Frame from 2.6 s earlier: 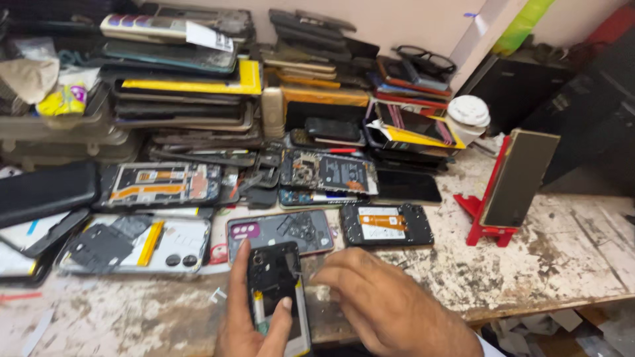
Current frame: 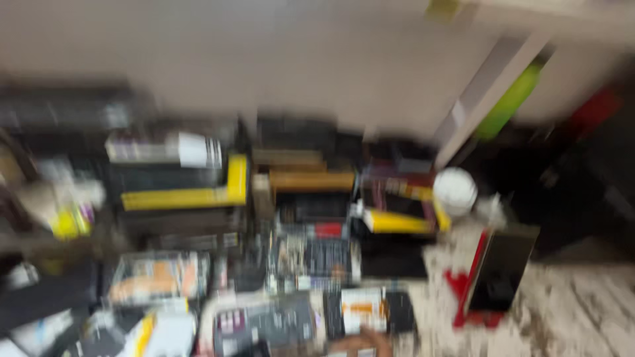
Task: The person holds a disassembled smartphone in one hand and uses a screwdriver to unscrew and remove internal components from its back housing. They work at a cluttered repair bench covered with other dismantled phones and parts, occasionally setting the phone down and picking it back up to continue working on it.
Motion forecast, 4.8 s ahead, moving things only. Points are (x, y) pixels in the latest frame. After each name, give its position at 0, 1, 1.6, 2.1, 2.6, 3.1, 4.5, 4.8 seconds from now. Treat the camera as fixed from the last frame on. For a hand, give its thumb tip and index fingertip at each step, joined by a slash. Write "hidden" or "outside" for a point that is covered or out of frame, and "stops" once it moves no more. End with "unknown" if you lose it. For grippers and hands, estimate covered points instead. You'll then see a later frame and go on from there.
small silver precision screwdriver: hidden hidden hidden hidden outside (314, 337) outside outside
small black camera lens cover: hidden (269, 344) (229, 354) stops
right hand: (353, 323)/(369, 292) (271, 356)/(284, 331) (240, 356)/(250, 333) outside outside (305, 340)/(310, 326) outside outside

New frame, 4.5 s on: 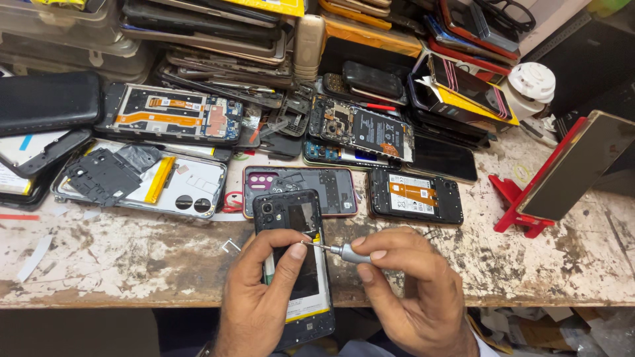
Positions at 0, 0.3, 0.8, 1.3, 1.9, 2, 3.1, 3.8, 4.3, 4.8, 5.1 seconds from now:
black smartphone with exposed battery: (296, 268) (297, 268) (301, 269) (305, 268) (303, 269) (302, 270) (302, 267) (297, 268) (285, 259) (284, 259) (290, 262)
small silver precision screwdriver: (351, 253) (353, 255) (355, 248) (340, 247) (334, 250) (328, 245) (331, 242) (341, 224) (369, 176) (366, 182) (382, 208)
left hand: (299, 250)/(303, 242) (299, 250)/(303, 243) (300, 260)/(266, 193) (303, 266)/(269, 191) (302, 266)/(270, 192) (303, 268)/(270, 195) (299, 267)/(269, 196) (294, 264)/(258, 194) (292, 263)/(292, 230) (293, 258)/(291, 231) (298, 248)/(300, 226)
right hand: (362, 268)/(381, 253) (363, 271)/(382, 257) (363, 268)/(381, 255) (357, 277)/(359, 261) (346, 268)/(338, 242) (344, 268)/(339, 240) (345, 254)/(341, 228) (355, 229)/(361, 213) (362, 182)/(367, 170) (358, 186)/(363, 175) (373, 218)/(387, 200)

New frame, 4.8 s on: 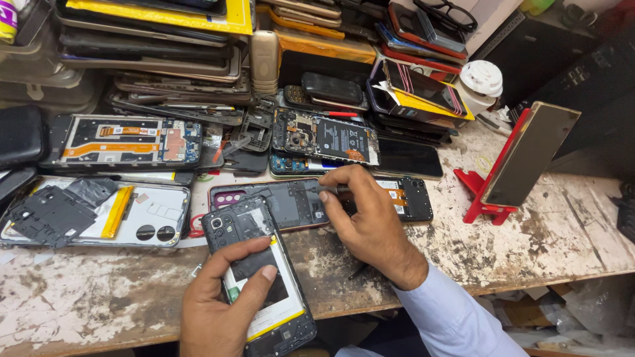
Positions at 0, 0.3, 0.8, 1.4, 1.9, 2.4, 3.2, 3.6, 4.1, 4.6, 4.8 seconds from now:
black smartphone with exposed battery: (260, 276) (265, 278) (267, 282) (267, 282) (266, 282) (272, 286) (282, 287) (284, 290) stops
small silver precision screwdriver: (333, 189) (349, 214) (327, 252) (323, 258) (323, 260) (329, 252) (285, 243) (279, 246) (286, 241) hidden hidden
left hand: (269, 273)/(265, 246) (272, 263)/(272, 240) (275, 264)/(280, 255) (270, 263)/(279, 256) (268, 262)/(280, 256) (274, 273)/(230, 206) (288, 282)/(233, 200) (288, 284)/(235, 206) stops
right hand: (326, 194)/(330, 183) (342, 225)/(353, 206) (334, 266)/(349, 245) (328, 274)/(343, 259) (327, 275)/(344, 260) (334, 268)/(349, 253) (308, 264)/(304, 252) (300, 265)/(292, 243) (295, 263)/(283, 239) (291, 265)/(274, 236) (287, 271)/(270, 247)

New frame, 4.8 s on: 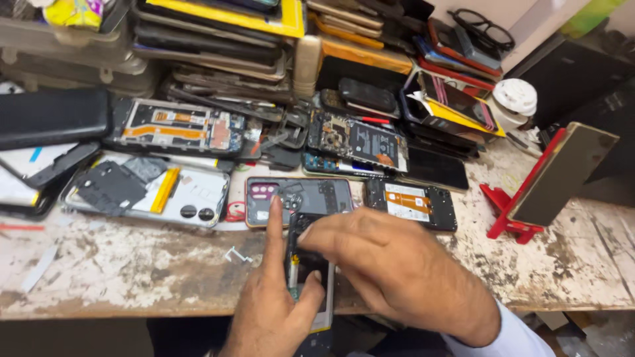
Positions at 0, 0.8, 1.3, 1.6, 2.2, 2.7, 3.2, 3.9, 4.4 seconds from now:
black smartphone with exposed battery: (311, 283) (312, 283) (282, 270) (281, 268) (289, 266) (294, 264) (292, 265) (302, 266) (304, 268)
small silver precision screwdriver: hidden hidden (380, 189) (361, 185) (374, 210) (352, 241) (344, 246) (358, 248) (322, 248)
left hand: (317, 280)/(271, 193) (315, 281)/(269, 196) (286, 265)/(259, 216) (287, 268)/(288, 245) (295, 252)/(298, 232) (298, 250)/(303, 234) (298, 248)/(301, 239) (307, 260)/(244, 190) (308, 269)/(244, 194)
right hand: (327, 257)/(315, 231) (321, 247)/(312, 224) (376, 190)/(377, 178) (352, 191)/(352, 178) (368, 218)/(368, 200) (355, 251)/(358, 233) (351, 256)/(355, 241) (365, 259)/(371, 242) (331, 261)/(333, 244)

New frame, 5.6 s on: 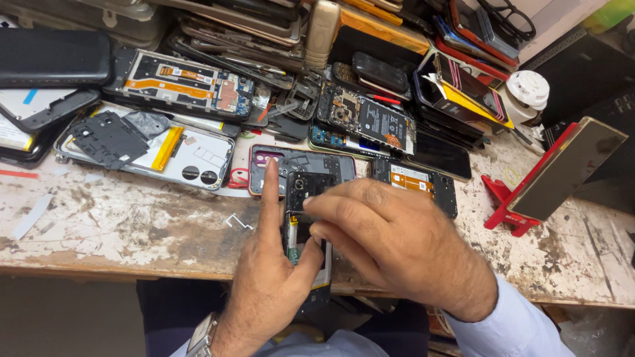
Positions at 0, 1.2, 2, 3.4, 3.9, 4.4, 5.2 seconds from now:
small silver precision screwdriver: hidden (342, 223) (333, 222) (341, 209) (356, 218) (382, 220) (362, 224)
left hand: (312, 244)/(261, 161) (302, 221)/(305, 216) (309, 238)/(269, 163) (314, 234)/(304, 183) (311, 222)/(311, 213) (307, 230)/(282, 175) (311, 230)/(314, 206)
right hand: (322, 235)/(315, 209) (351, 241)/(357, 226) (349, 244)/(347, 227) (358, 226)/(356, 213) (366, 231)/(373, 217) (394, 233)/(409, 219) (373, 238)/(387, 222)

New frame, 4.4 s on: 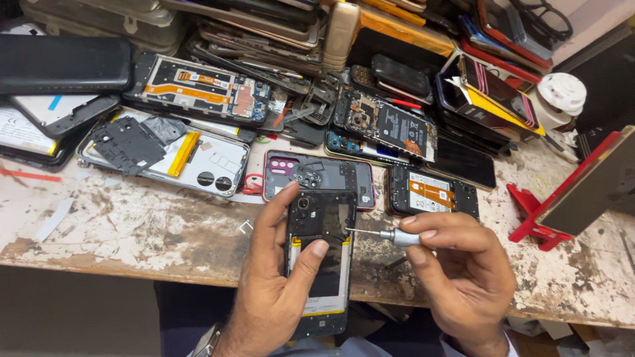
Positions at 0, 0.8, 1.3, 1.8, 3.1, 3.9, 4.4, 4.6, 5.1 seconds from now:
small silver precision screwdriver: (400, 237) (378, 240) (378, 244) (376, 247) (367, 249) (346, 243) (337, 244) stops
left hand: (319, 245)/(294, 187) (324, 245)/(327, 219) (321, 242)/(324, 235) (319, 240)/(323, 232) (330, 261)/(293, 174) (330, 262)/(297, 173) (329, 261)/(298, 172) (328, 261)/(298, 171) (328, 261)/(293, 174)
right hand: (412, 251)/(430, 238) (389, 256)/(405, 240) (387, 260)/(404, 243) (385, 263)/(400, 251) (375, 267)/(390, 256) (366, 271)/(366, 259) (364, 283)/(352, 266) (362, 281)/(351, 265) (357, 272)/(356, 258)

